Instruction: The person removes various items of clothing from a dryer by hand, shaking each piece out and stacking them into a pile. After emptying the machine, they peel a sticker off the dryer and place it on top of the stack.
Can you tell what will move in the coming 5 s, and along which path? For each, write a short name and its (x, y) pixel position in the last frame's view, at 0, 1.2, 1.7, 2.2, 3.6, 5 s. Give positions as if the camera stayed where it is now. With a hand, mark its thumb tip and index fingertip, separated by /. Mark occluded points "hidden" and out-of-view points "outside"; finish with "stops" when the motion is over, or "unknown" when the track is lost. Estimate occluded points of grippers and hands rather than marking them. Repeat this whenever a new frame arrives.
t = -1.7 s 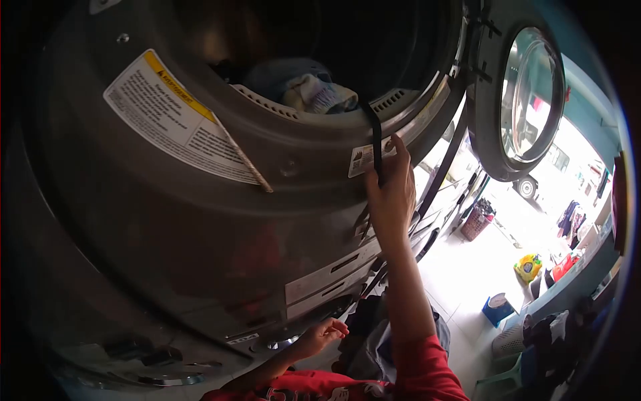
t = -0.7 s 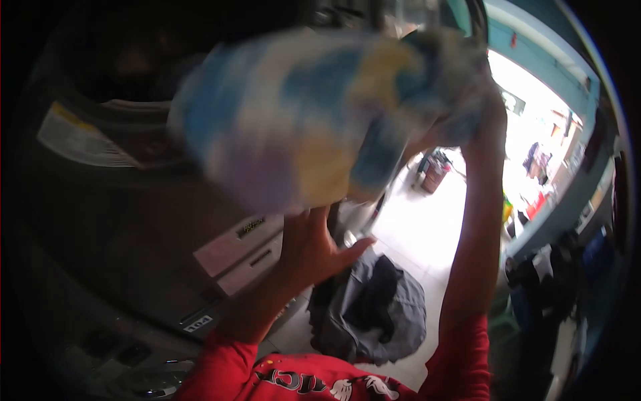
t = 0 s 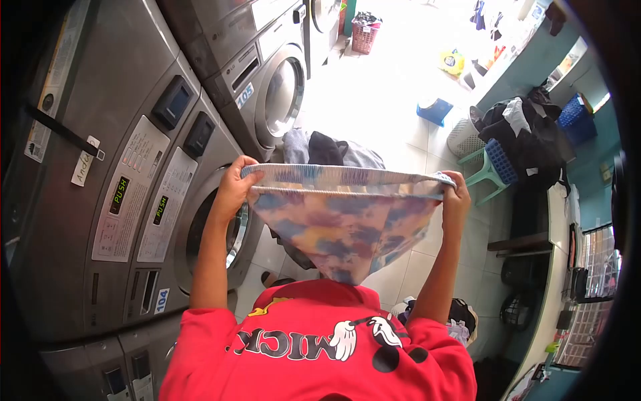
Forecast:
pastel tie-dye shorts: (344, 219) (291, 182) (291, 182) (291, 182) hidden hidden
light blue shorts with blue trim: hidden hidden hidden hidden (349, 100) (322, 200)
left hand: (263, 174)/(259, 169) (121, 235)/(116, 225) (76, 265)/(68, 257) (77, 261)/(73, 254) outside (282, 271)/(279, 262)

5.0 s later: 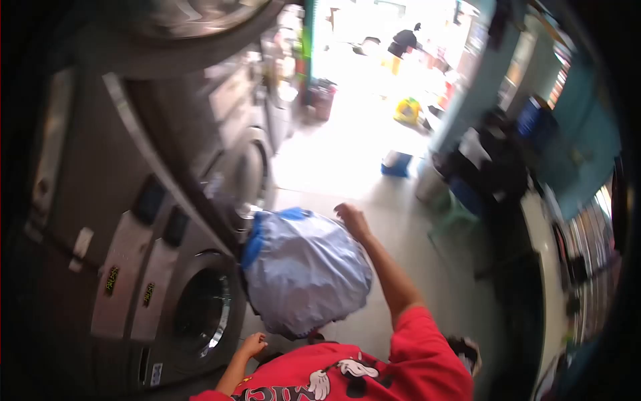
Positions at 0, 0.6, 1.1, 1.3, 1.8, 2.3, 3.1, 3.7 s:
black shorts with drawstring: hidden (43, 133) (79, 46) (151, 42) (342, 208) (336, 232) (290, 247) (290, 247)
left hand: (268, 345)/(264, 337) (219, 346)/(217, 335) (102, 319)/(86, 314) unknown

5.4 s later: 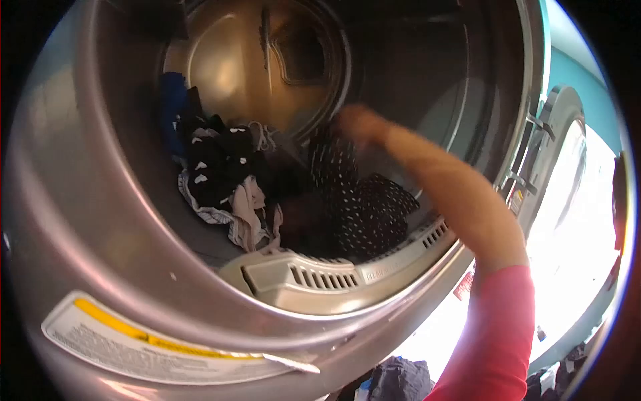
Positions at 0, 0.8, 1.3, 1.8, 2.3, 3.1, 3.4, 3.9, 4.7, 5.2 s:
black polka-dot shorts: (356, 200) (500, 263) (459, 367) (436, 366) (429, 387) (413, 400) outside outside (399, 390) (399, 390)
left hand: outside (455, 392)/(469, 376) (464, 355)/(473, 346) (460, 346)/(464, 335) (485, 384)/(483, 376) (437, 396)/(447, 384) outside (422, 383)/(429, 382) outside outside

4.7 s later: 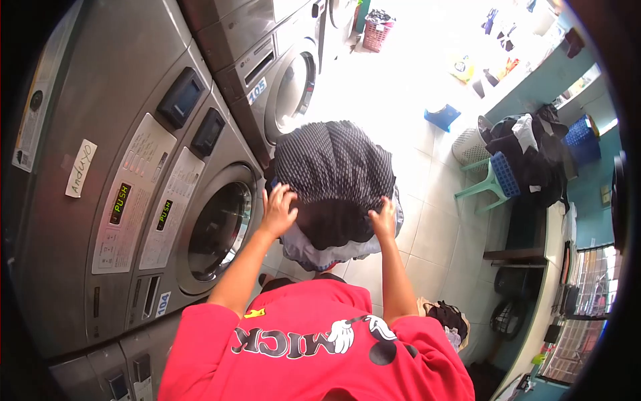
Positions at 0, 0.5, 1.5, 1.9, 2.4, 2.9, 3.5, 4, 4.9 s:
black heart-print shorts: hidden hidden hidden hidden hidden hidden (118, 93) (353, 199) (319, 202)
left hand: (295, 210)/(294, 198) (101, 287)/(93, 282) (50, 292)/(53, 288) unknown
right hand: (372, 213)/(383, 198) (192, 90)/(182, 91) unknown

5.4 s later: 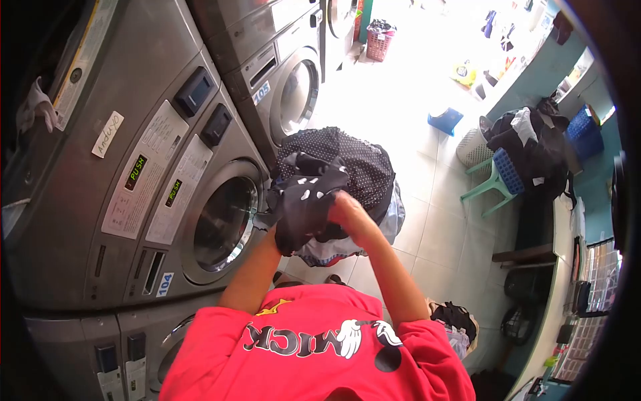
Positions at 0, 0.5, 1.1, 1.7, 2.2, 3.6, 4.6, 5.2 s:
black heart-print shorts: (306, 203) (324, 203) (334, 234) (350, 202) (333, 221) (303, 195) stops
pale pink camisole: (36, 106) (36, 106) (36, 106) (36, 106) (36, 106) (36, 106) (88, 5) (355, 129)
left hand: (322, 214)/(332, 191) (245, 215)/(255, 209) (334, 269)/(346, 251) (287, 219)/(283, 213) (262, 205)/(261, 188) (235, 232)/(233, 229) (196, 236)/(194, 226) (292, 166)/(307, 158)
right hand: (336, 195)/(324, 196) (384, 155)/(376, 152) (357, 183)/(367, 175) (418, 174)/(420, 166) (417, 208)/(418, 198) (264, 103)/(258, 91) unknown

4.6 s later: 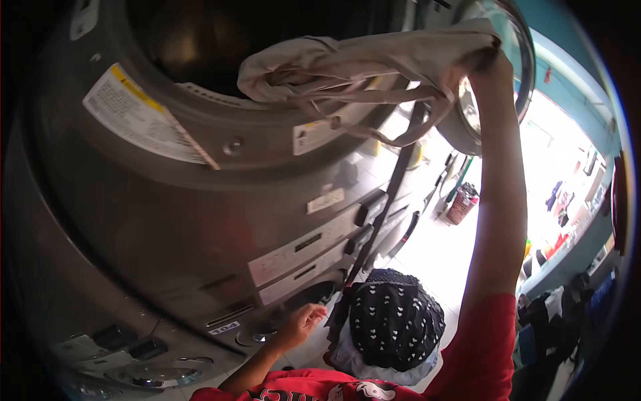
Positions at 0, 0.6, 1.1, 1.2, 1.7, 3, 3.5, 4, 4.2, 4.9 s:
pale pink camisole: (371, 68) (462, 294) (419, 320) (416, 321) (402, 337) (434, 309) (436, 307) (412, 335) (420, 339) (443, 311)
left hand: (321, 319)/(325, 311) (415, 303)/(421, 301) (426, 311)/(428, 299) (422, 311)/(424, 300) (424, 315)/(424, 312) (456, 273)/(457, 265) (415, 247)/(417, 249) (369, 275)/(376, 273) (365, 286)/(373, 283) (424, 262)/(430, 259)
right hand: (474, 44)/(472, 37) (510, 272)/(505, 262) (425, 328)/(431, 316) (426, 325)/(435, 314) (403, 337)/(394, 328) (447, 326)/(447, 324) (463, 355)/(460, 351) (467, 364)/(469, 359) (477, 352)/(481, 349) (482, 355)/(483, 351)

